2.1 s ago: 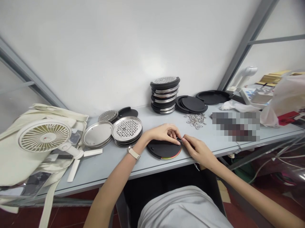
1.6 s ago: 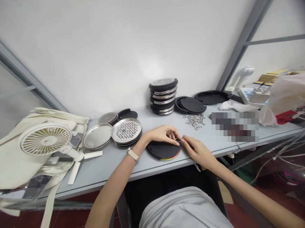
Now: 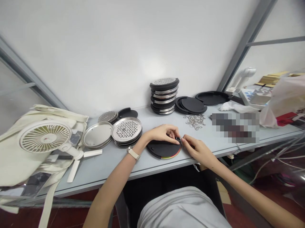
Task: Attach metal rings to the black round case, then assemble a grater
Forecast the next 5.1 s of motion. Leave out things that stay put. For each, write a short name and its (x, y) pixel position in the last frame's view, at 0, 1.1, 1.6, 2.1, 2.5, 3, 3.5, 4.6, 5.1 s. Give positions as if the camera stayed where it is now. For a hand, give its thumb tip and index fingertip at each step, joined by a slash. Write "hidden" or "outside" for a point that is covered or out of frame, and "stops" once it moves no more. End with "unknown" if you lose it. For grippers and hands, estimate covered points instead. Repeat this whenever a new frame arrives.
left hand: (181, 145)/(179, 139) (179, 139)/(178, 139) (180, 145)/(182, 138) (180, 145)/(181, 140) (180, 145)/(182, 139) (180, 145)/(181, 140) (180, 145)/(181, 140) (174, 145)/(173, 140) (176, 145)/(176, 141)

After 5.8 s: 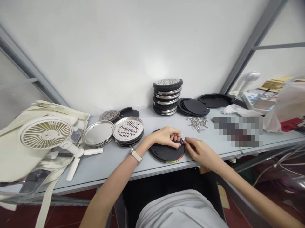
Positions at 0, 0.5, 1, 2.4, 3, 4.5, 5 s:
left hand: (180, 147)/(178, 142) (180, 148)/(178, 143) (179, 143)/(186, 139) stops

